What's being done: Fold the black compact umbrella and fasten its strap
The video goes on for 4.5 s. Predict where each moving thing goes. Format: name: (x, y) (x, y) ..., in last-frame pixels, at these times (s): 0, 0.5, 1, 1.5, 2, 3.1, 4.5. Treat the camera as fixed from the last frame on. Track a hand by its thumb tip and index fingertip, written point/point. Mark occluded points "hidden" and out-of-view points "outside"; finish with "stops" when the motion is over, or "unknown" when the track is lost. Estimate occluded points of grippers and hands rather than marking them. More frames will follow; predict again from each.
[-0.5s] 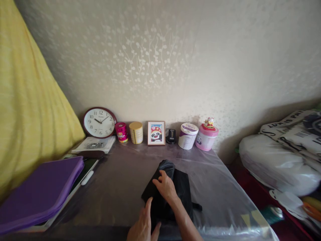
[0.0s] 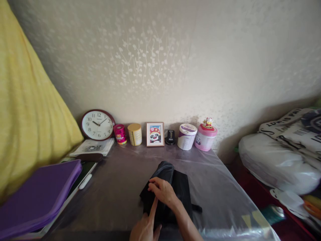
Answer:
left hand: (155, 224)/(155, 199) (154, 222)/(151, 198) (155, 221)/(148, 199) (154, 223)/(151, 207) (154, 219)/(148, 202) (155, 218)/(148, 201) (153, 226)/(151, 200)
right hand: (151, 184)/(148, 182) (157, 189)/(152, 187) (163, 164)/(161, 161) (148, 202)/(144, 206) (192, 191)/(191, 189) (177, 174)/(176, 172) (156, 194)/(149, 193)

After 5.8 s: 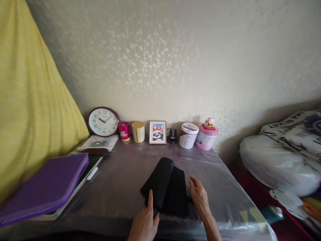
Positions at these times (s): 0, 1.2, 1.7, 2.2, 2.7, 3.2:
left hand: (156, 211)/(150, 191) (155, 208)/(148, 190) (155, 211)/(149, 191) (154, 211)/(146, 191) (154, 215)/(157, 190) (153, 212)/(153, 189)
right hand: (189, 181)/(187, 178) (180, 171)/(179, 174) (166, 161)/(167, 159) (160, 163)/(163, 160) (158, 166)/(159, 161) (157, 181)/(152, 178)

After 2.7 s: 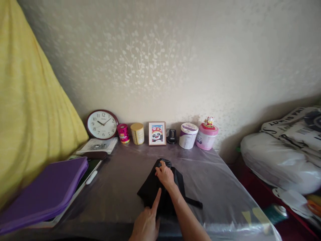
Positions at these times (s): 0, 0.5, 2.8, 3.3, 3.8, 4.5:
left hand: (155, 219)/(157, 192) (154, 216)/(153, 192) (154, 212)/(149, 199) stops
right hand: (158, 168)/(159, 162) (157, 184)/(152, 181) (181, 190)/(176, 186) (185, 180)/(183, 181) (182, 179)/(182, 176) (167, 166)/(167, 164)

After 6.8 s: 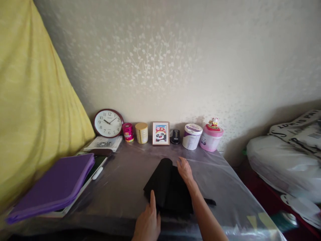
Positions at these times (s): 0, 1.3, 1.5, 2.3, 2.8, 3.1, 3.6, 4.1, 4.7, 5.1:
right hand: (178, 161)/(177, 158) (171, 169)/(170, 167) (176, 171)/(174, 171) (161, 166)/(163, 162) (154, 172)/(159, 162) (154, 174)/(158, 163) (158, 193)/(153, 189) (163, 161)/(160, 159) (174, 164)/(173, 160) (186, 178)/(184, 177)

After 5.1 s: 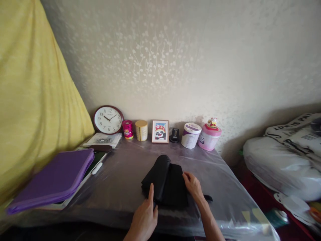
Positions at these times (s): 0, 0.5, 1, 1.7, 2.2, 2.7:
right hand: (185, 174)/(183, 174) (178, 177)/(178, 174) unknown

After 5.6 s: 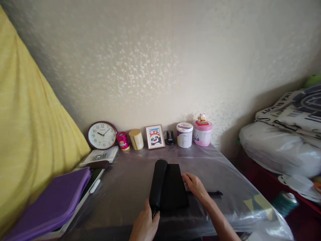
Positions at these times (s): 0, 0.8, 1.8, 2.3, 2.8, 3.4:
left hand: (156, 210)/(150, 200) (154, 211)/(147, 198) (153, 215)/(149, 189) (151, 215)/(148, 195) (152, 212)/(146, 194) (152, 211)/(146, 195)
right hand: (184, 175)/(182, 180) (163, 169)/(163, 167) (151, 174)/(149, 174) (149, 190)/(144, 191) (153, 166)/(152, 169) (181, 171)/(180, 170)

